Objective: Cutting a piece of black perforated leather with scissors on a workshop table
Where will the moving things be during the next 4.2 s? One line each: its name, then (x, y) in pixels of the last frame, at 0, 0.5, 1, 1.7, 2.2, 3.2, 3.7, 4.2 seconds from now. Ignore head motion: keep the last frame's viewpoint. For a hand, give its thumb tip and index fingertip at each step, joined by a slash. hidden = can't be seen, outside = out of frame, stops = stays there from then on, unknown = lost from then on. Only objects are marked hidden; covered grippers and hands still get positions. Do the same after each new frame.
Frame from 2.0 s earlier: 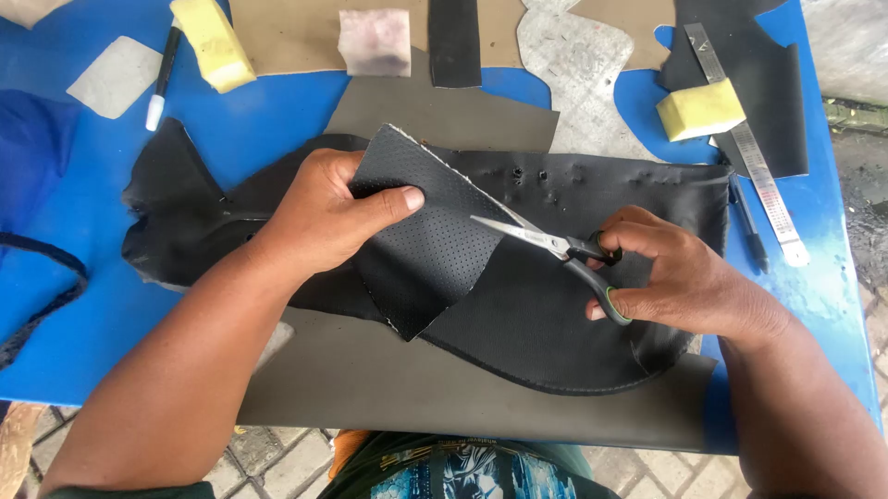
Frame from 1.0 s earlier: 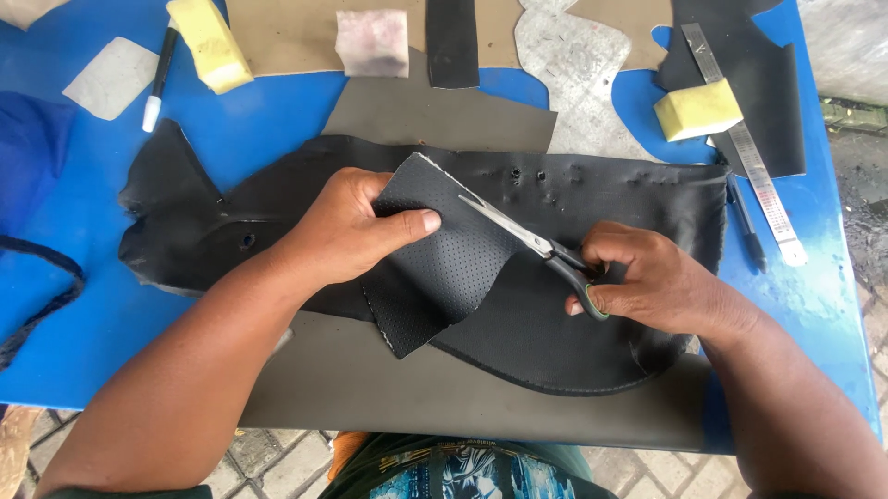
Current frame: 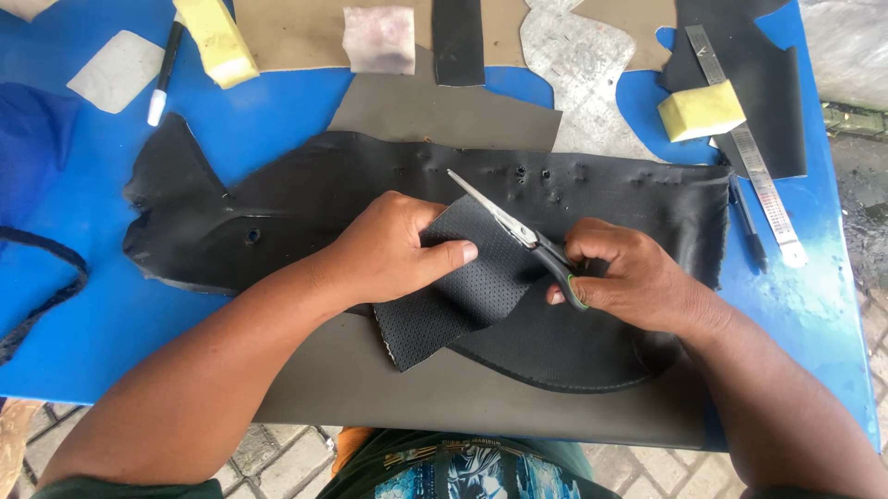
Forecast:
black perforated leather piece: (455, 284) (457, 207) (435, 217) (433, 234) (431, 219) (425, 211) (422, 209) (428, 216)
black-handled scissors: (526, 236) (573, 203) (560, 229) (583, 227) (579, 242) (572, 243) (565, 238) (561, 241)
left hand: (461, 241)/(469, 252) (416, 165)/(414, 147) (391, 181)/(418, 167) (436, 213)/(445, 192) (418, 184)/(425, 167) (415, 176)/(417, 162) (414, 175)/(415, 152) (424, 185)/(426, 171)
right hand: (548, 295)/(571, 283) (568, 273)/(585, 270) (590, 291)/(602, 264) (618, 286)/(624, 262) (616, 302)/(623, 268) (607, 304)/(618, 273) (595, 293)/(614, 274) (593, 302)/(610, 277)

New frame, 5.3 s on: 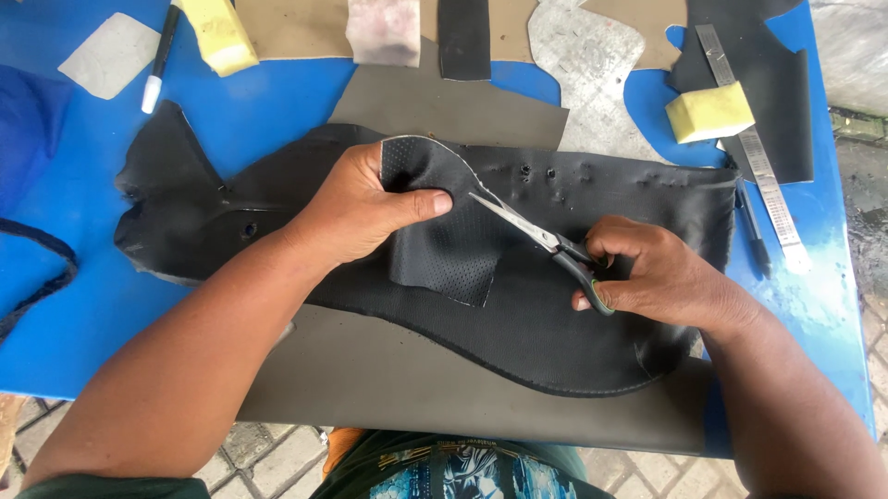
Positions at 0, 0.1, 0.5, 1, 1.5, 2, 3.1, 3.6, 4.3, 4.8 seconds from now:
black perforated leather piece: (444, 227) (446, 229) (449, 234) (457, 245) (459, 253) (466, 274) (459, 284) (449, 280) (415, 250) (417, 243)
black-handled scissors: (549, 243) (547, 239) (545, 241) (542, 242) (543, 241) (535, 244) (521, 238) (567, 191) (563, 227) (561, 237)
left hand: (450, 204)/(451, 184) (451, 206)/(452, 185) (454, 210)/(457, 188) (462, 223)/(466, 193) (461, 211)/(466, 194) (467, 215)/(479, 208) (464, 223)/(479, 217) (434, 204)/(445, 159) (435, 179)/(443, 187) (429, 172)/(395, 196)
right hand: (576, 305)/(604, 286) (571, 304)/(603, 285) (569, 307)/(603, 288) (565, 303)/(606, 288) (563, 307)/(591, 286) (562, 299)/(587, 283) (557, 285)/(575, 275) (571, 260)/(604, 248) (580, 295)/(614, 278) (585, 303)/(612, 287)

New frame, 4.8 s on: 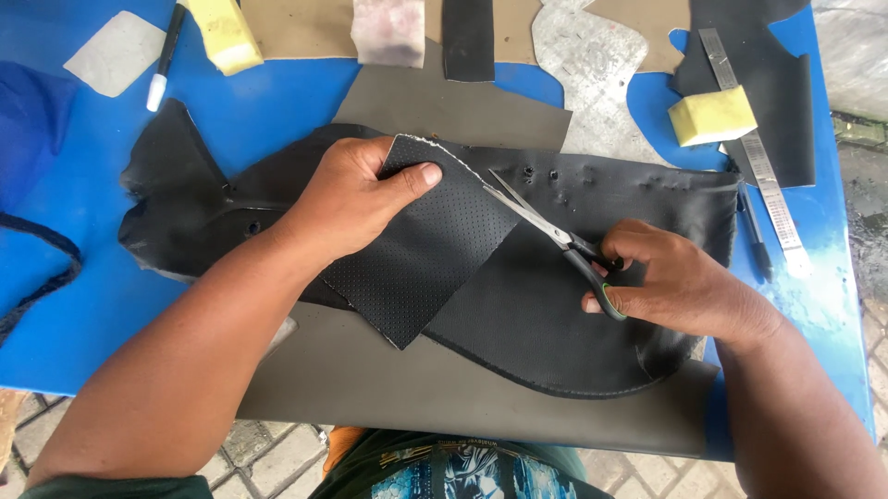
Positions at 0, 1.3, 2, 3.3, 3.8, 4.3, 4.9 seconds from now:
black perforated leather piece: (419, 243) (431, 263) (431, 273) (433, 285) (433, 244) (431, 237) (435, 245)
black-handled scissors: (562, 238) (536, 240) (524, 242) (520, 235) (576, 236) (572, 239) (560, 237)
left hand: (432, 172)/(398, 195) (453, 199)/(463, 205) (463, 197)/(472, 208) (482, 220)/(479, 227) (443, 196)/(450, 196) (440, 189)/(436, 198) (448, 198)/(454, 198)
right hand: (586, 305)/(612, 289) (560, 303)/(604, 287) (548, 300)/(577, 288) (543, 293)/(573, 284) (597, 305)/(630, 283) (598, 306)/(629, 285) (582, 300)/(626, 288)

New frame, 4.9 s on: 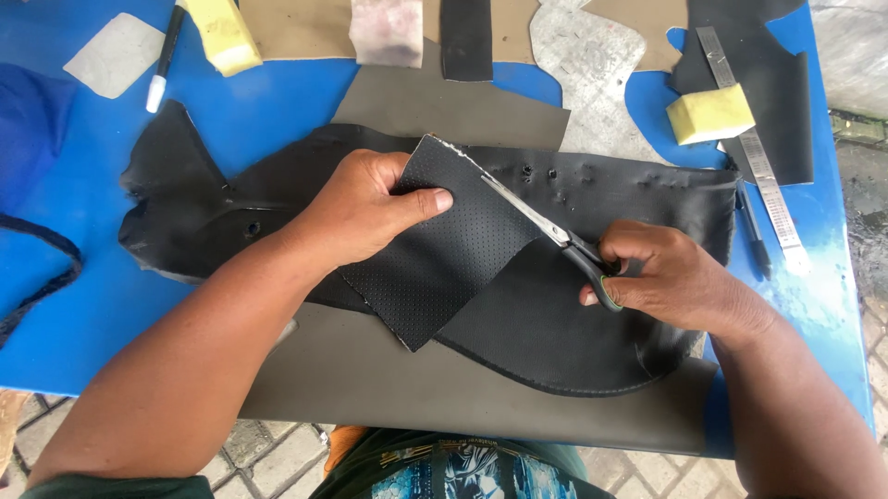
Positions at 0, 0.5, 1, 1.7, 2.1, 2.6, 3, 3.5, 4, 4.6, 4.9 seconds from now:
black perforated leather piece: (434, 244) (441, 250) (442, 253) (446, 269) (444, 269) (433, 243) (430, 238) (432, 240) (440, 252) (438, 256) (442, 262)
black-handled scissors: (559, 236) (551, 237) (541, 234) (532, 229) (542, 226) (571, 243) (572, 241) (566, 239) (548, 238) (535, 234) (531, 237)
left hand: (446, 198)/(453, 198) (452, 209)/(458, 209) (452, 208)/(465, 200) (454, 226)/(469, 217) (460, 219)/(478, 209) (445, 200)/(450, 198) (442, 194)/(447, 191) (443, 198)/(450, 195) (455, 213)/(465, 204) (454, 211)/(468, 199) (457, 218)/(471, 206)
right hand: (581, 299)/(625, 286) (574, 304)/(616, 284) (562, 292)/(591, 283) (555, 293)/(590, 283) (558, 296)/(583, 282) (597, 311)/(616, 284) (598, 308)/(622, 284) (592, 297)/(628, 286) (573, 303)/(610, 284) (560, 296)/(587, 282) (553, 302)/(582, 285)

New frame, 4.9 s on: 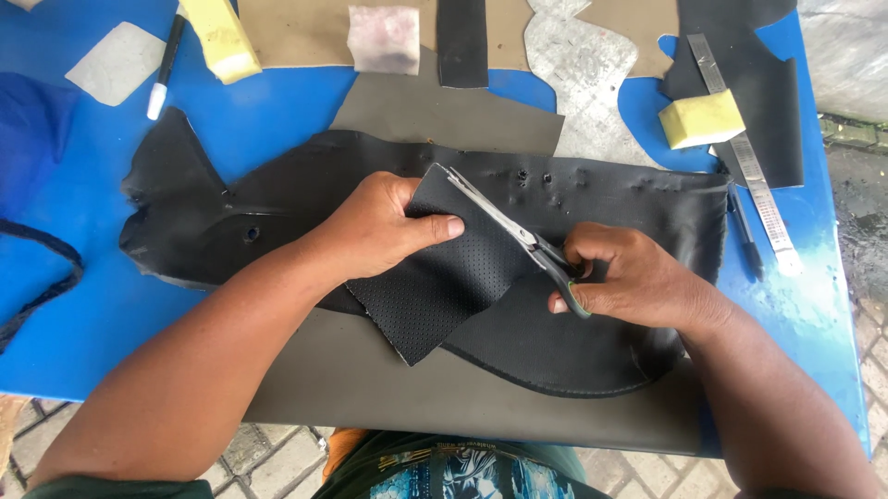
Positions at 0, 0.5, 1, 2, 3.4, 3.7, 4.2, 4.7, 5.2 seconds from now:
black perforated leather piece: (440, 265) (458, 249) (436, 174) (455, 245) (422, 175) (427, 181) (434, 188) (455, 211) (460, 218)
black-handled scissors: (527, 240) (548, 201) (574, 201) (570, 217) (559, 227) (555, 229) (550, 231) (544, 230) (540, 228)
left hand: (454, 221)/(468, 210) (454, 214)/(463, 191) (389, 139)/(401, 129) (446, 214)/(444, 142) (411, 158)/(399, 122) (418, 164)/(411, 138) (425, 172)/(421, 142) (448, 195)/(433, 167) (455, 201)/(443, 173)
right hand: (549, 303)/(578, 287) (555, 268)/(578, 264) (566, 258)/(587, 261) (571, 283)/(578, 278) (581, 296)/(604, 273) (576, 292)/(610, 278) (571, 296)/(604, 283) (563, 296)/(591, 278) (557, 297)/(583, 275)

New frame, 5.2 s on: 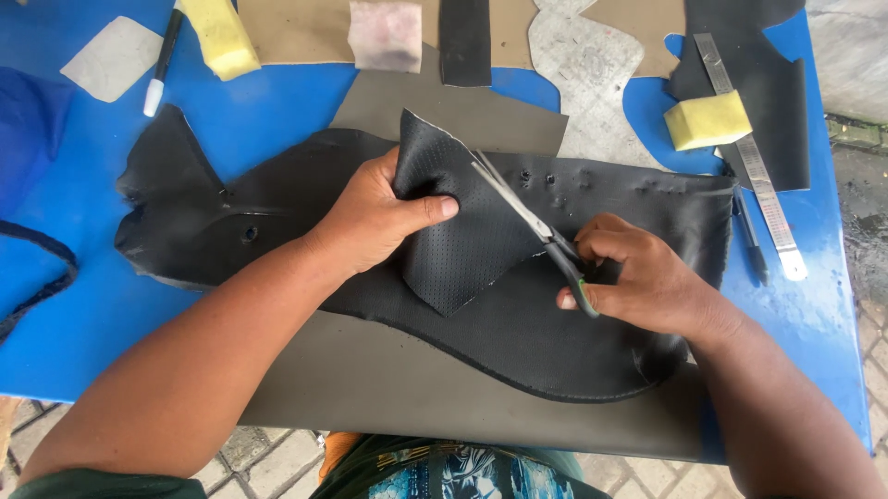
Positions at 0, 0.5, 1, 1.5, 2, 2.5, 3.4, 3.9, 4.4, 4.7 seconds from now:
black perforated leather piece: (462, 222) (468, 238) (474, 251) (472, 265) (475, 267) (478, 273) (406, 284) (411, 253) (415, 259) (419, 260)
black-handled scissors: (542, 231) (537, 231) (530, 233) (528, 236) (529, 235) (530, 233) (552, 216) (537, 243) (527, 242) (524, 241)
left hand: (457, 205)/(445, 176) (466, 223)/(456, 196) (452, 186)/(462, 190) (459, 208)/(473, 206) (447, 193)/(458, 204) (468, 197)/(473, 219) (442, 233)/(439, 217) (442, 193)/(444, 182) (448, 204)/(452, 191) (443, 191)/(452, 189)
right hand: (559, 302)/(586, 279) (551, 293)/(580, 281) (545, 293)/(573, 284) (543, 307)/(574, 289) (544, 308)/(572, 285) (540, 299)/(572, 287) (551, 283)/(576, 273) (553, 314)/(583, 289) (547, 308)/(579, 289) (545, 307)/(575, 288)

